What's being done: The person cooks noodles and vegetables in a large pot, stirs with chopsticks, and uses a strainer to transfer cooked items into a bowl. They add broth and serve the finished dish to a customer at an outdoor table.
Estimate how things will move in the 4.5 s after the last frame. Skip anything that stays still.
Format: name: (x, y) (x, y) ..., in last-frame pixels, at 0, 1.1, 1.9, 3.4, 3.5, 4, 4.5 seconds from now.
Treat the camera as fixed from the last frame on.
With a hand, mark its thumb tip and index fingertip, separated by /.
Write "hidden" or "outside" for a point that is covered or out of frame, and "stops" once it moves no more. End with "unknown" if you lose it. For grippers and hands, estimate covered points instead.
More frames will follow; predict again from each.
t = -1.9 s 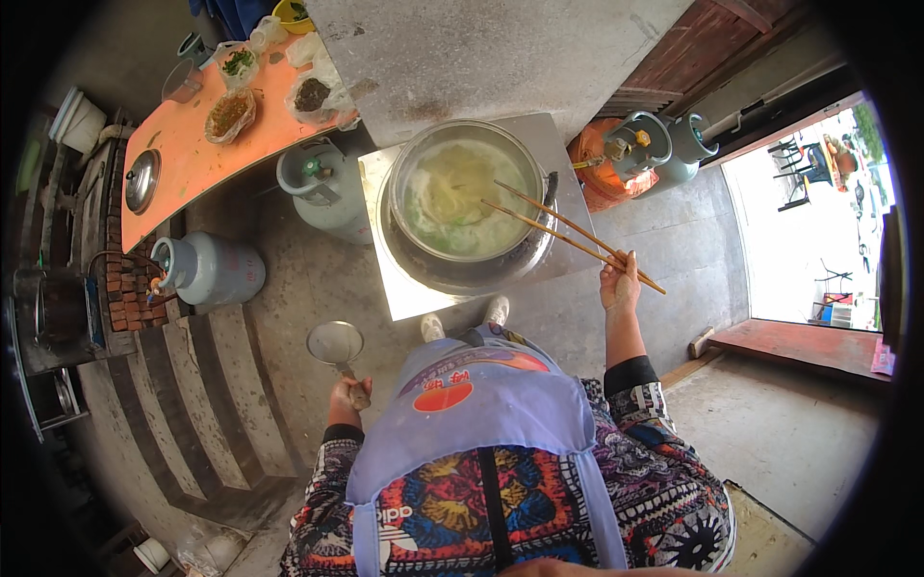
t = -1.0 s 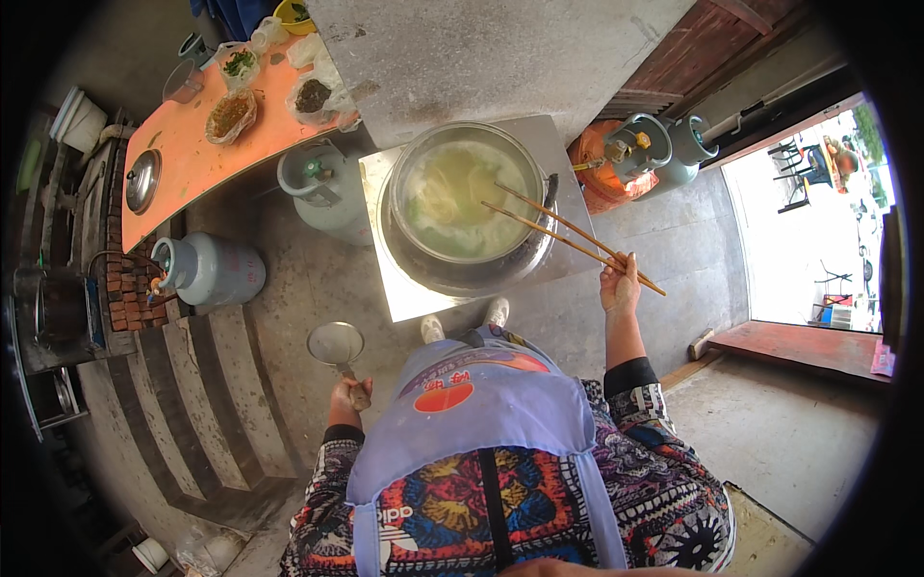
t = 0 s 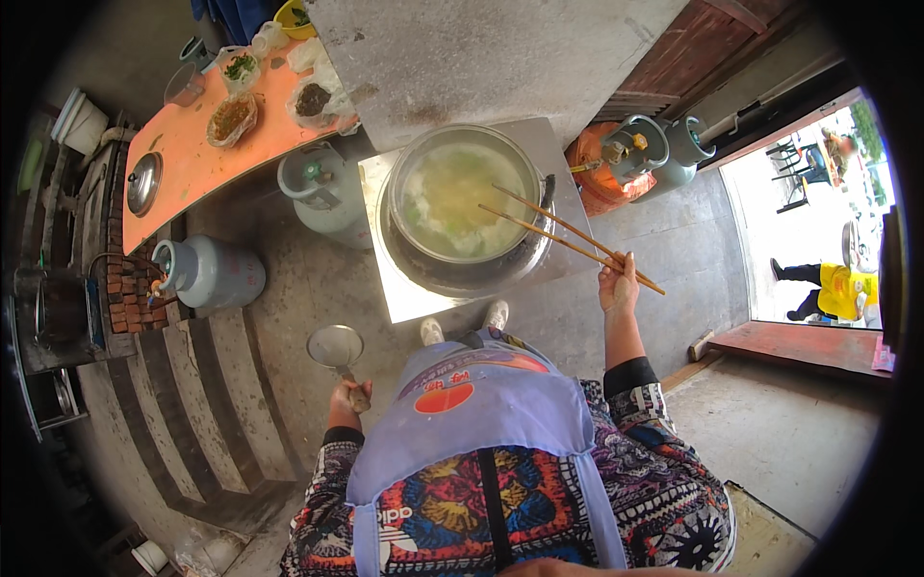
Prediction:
pair of long wooden chopsticks: (575, 238) (553, 250) (505, 289) (467, 247) (488, 254) (576, 229) (522, 230)
mesh strainer with wooden handle: (338, 353) (295, 317) (283, 262) (298, 271) (301, 276) (322, 322) (317, 321)
left hand: (352, 383)/(361, 381) (299, 344)/(299, 350) (256, 288)/(253, 292) (276, 307)/(276, 311) (282, 315)/(283, 321) (314, 367)/(319, 371) (312, 380)/(318, 379)
right hand: (633, 254)/(618, 254) (601, 270)/(589, 267) (537, 333)/(528, 322) (472, 244)/(472, 241) (479, 246)/(481, 241) (571, 219)/(571, 217) (531, 225)/(525, 222)

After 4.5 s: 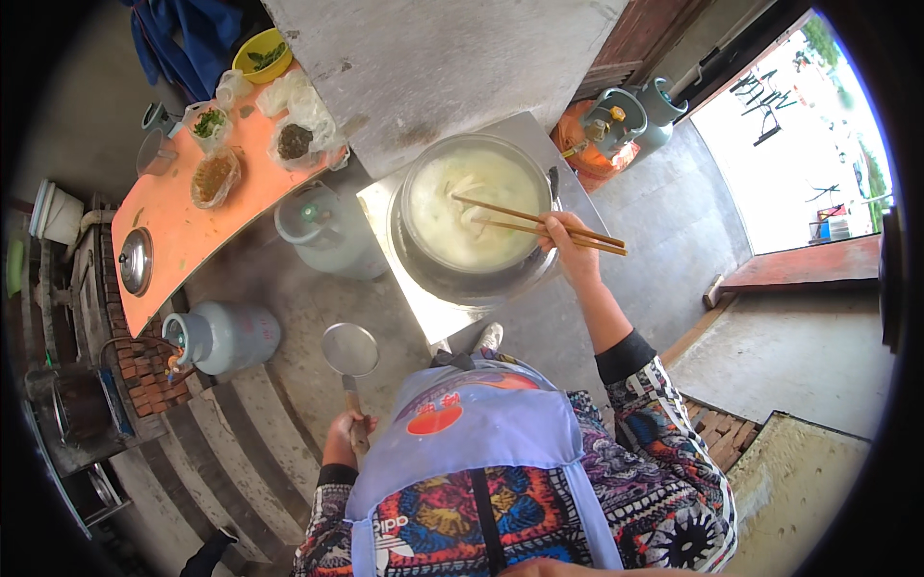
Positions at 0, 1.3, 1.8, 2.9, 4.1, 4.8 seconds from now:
pair of long wooden chopsticks: (541, 226) (612, 166) (588, 205) (580, 210) (511, 188) (525, 223)
mesh strainer with wooden handle: (349, 361) (454, 214) (423, 222) (386, 246) (425, 178) (445, 169)
left hand: (359, 420)/(365, 417) (421, 381)/(415, 360) (434, 412)/(415, 382) (425, 425)/(400, 404) (391, 370)/(374, 340) (382, 337)/(367, 290)
right hand: (550, 220)/(542, 218) (607, 177)/(607, 185) (566, 184)/(562, 185) (558, 185)/(556, 190) (503, 189)/(501, 186) (524, 217)/(520, 216)

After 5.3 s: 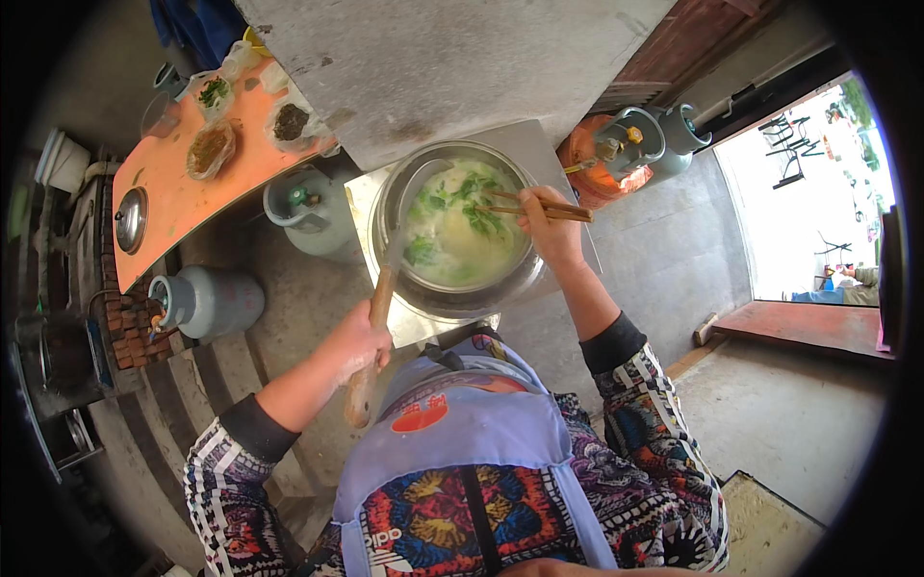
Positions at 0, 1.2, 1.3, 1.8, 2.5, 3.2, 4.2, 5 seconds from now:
pair of long wooden chopsticks: (534, 206) (553, 209) (543, 214) (601, 239) (604, 248) (502, 260) (595, 225) (553, 290)
mesh strainer with wooden handle: (410, 209) (438, 228) (439, 228) (444, 230) (454, 225) (458, 222) (443, 227) (456, 222)
left hand: (384, 340)/(389, 314) (394, 329)/(409, 324) (394, 325)/(410, 323) (372, 359)/(397, 335) (356, 360)/(378, 333) (377, 340)/(395, 316) (371, 388)/(396, 345) (373, 376)/(406, 339)
right hand: (521, 201)/(521, 204) (548, 200)/(547, 204) (532, 203)/(533, 202) (601, 224)/(596, 239) (588, 237)/(586, 241) (489, 268)/(490, 261) (638, 227)/(626, 222) (562, 306)/(553, 295)

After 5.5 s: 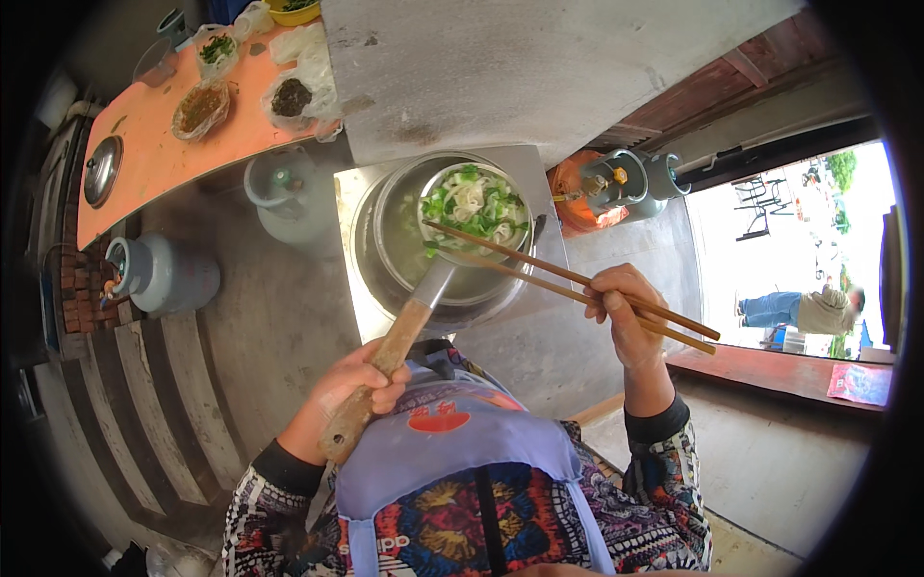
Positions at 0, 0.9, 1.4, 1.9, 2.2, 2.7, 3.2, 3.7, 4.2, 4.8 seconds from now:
pair of long wooden chopsticks: (570, 286) (511, 225) (573, 226) (655, 295) (618, 309) (588, 293) (606, 277) (591, 271) (297, 145) (234, 97)
mesh strainer with wooden handle: (466, 231) (438, 239) (452, 232) (451, 229) (448, 224) (447, 224) (447, 237) (418, 223) (199, 144) (178, 101)
noodles with leafy greens: (475, 211) (449, 219) (461, 214) (461, 211) (460, 208) (461, 207) (457, 221) (428, 203) (200, 125) (188, 91)
left hand: (382, 381)/(409, 342) (380, 385)/(407, 343) (360, 382)/(391, 343) (332, 381)/(369, 339) (333, 385)/(368, 340) (342, 405)/(366, 358) (357, 404)/(378, 359) (317, 420)/(343, 364) (159, 324)/(175, 273) (168, 223)/(164, 195)
right hand: (608, 295)/(599, 287) (541, 203)/(529, 209) (652, 265)/(640, 263) (723, 321)/(706, 310) (666, 329)/(653, 317) (620, 314)/(608, 304) (655, 306)/(640, 295) (639, 276)/(623, 267) (366, 148)/(355, 149) (285, 93)/(276, 97)

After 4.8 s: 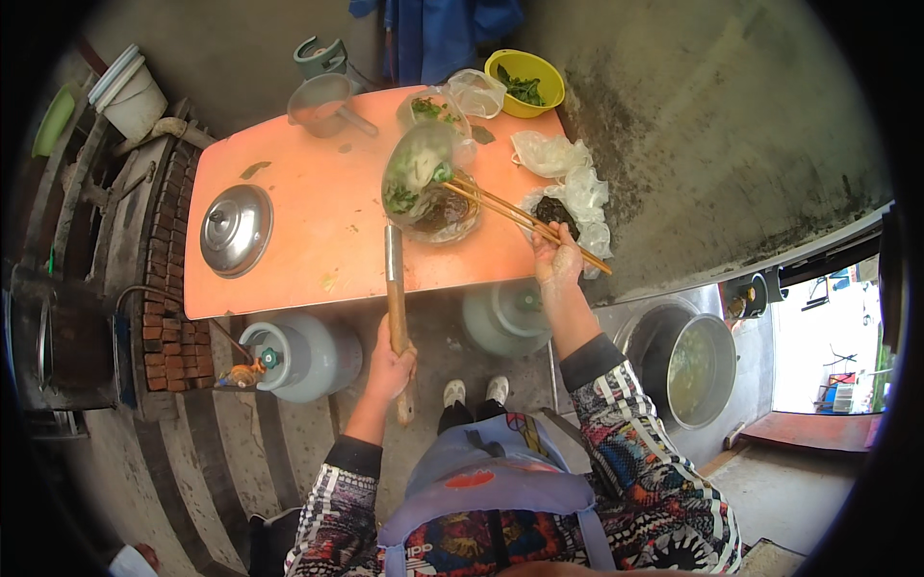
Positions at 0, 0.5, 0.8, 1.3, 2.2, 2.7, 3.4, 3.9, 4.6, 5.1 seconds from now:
pair of long wooden chopsticks: (524, 219) (545, 223) (518, 188) (553, 169) (531, 205) (544, 188) (544, 238) (485, 190) stops
mesh strainer with wooden handle: (414, 188) (406, 174) (416, 163) (420, 172) (410, 158) (406, 157) (379, 170) (685, 338) (699, 375) (696, 378)
noodles with leafy greens: (420, 173) (436, 201) stops
left hand: (413, 352)/(396, 311) (408, 339)/(389, 303) (410, 350)/(393, 309) (420, 349)/(402, 307) (406, 338)/(387, 294) (403, 346)/(384, 301) (386, 351)/(375, 311) (517, 436)/(542, 419) (578, 435)/(581, 417) (579, 428)/(580, 410)
right hand: (568, 224)/(555, 225) (578, 218)/(567, 220) (510, 175)/(506, 180) (584, 153)/(569, 156) (576, 216)/(565, 213) (587, 196)/(576, 195) (565, 253)/(563, 252) (548, 403)/(558, 378) (719, 441)/(722, 438) (695, 439)/(681, 441)

